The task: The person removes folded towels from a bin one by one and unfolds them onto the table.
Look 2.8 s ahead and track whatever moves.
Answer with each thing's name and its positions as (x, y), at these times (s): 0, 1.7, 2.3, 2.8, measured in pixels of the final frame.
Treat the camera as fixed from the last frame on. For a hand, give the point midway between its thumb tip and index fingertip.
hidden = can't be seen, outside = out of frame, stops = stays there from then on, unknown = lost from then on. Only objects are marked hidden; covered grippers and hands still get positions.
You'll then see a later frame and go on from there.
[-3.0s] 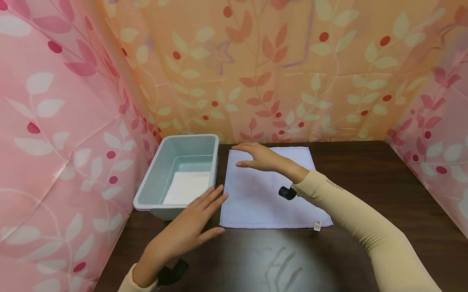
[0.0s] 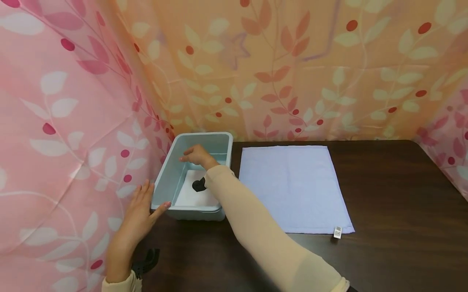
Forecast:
right hand: (179, 156) (186, 164) (183, 169) unknown

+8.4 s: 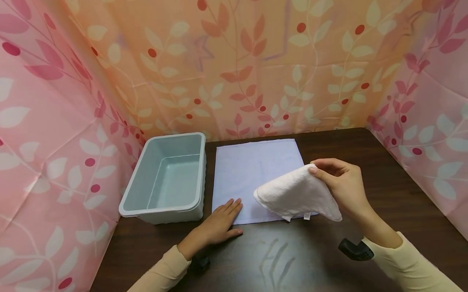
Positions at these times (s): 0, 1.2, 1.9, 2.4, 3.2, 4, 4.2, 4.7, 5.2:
white towel: (298, 195) (308, 187) (309, 188) (308, 188) (306, 186) (305, 185) (306, 185) (307, 186) (305, 179)
right hand: (312, 166) (326, 159) (323, 164) (314, 182) (310, 209) (316, 202) (317, 195) (310, 168) (299, 148)

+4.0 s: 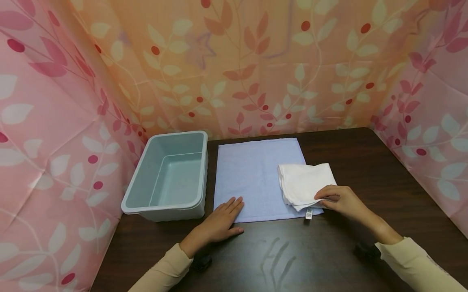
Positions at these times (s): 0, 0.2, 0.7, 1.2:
right hand: (318, 202) (319, 194) (313, 168) (301, 148)

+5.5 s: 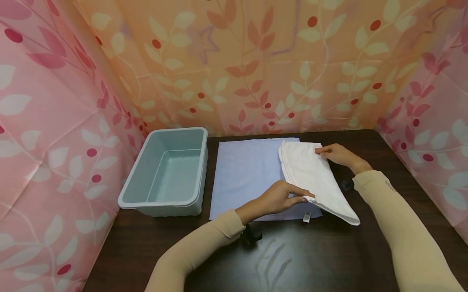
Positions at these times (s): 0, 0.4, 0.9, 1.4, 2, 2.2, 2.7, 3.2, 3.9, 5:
white towel: (313, 179) (312, 184) (314, 190) (315, 194) stops
left hand: (310, 200) (313, 212) (311, 219) (299, 225) (280, 177) (278, 175) unknown
right hand: (318, 153) (319, 154) (321, 157) (321, 159) (330, 166) (330, 175) (334, 188) (335, 195) (347, 210) (293, 228)

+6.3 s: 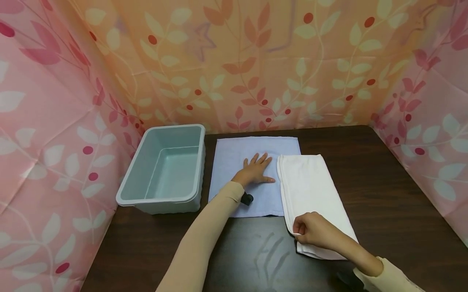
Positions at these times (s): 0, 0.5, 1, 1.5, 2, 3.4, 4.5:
right hand: (297, 238) (291, 224) (285, 162) (285, 160) (283, 158) (295, 155) (355, 157)

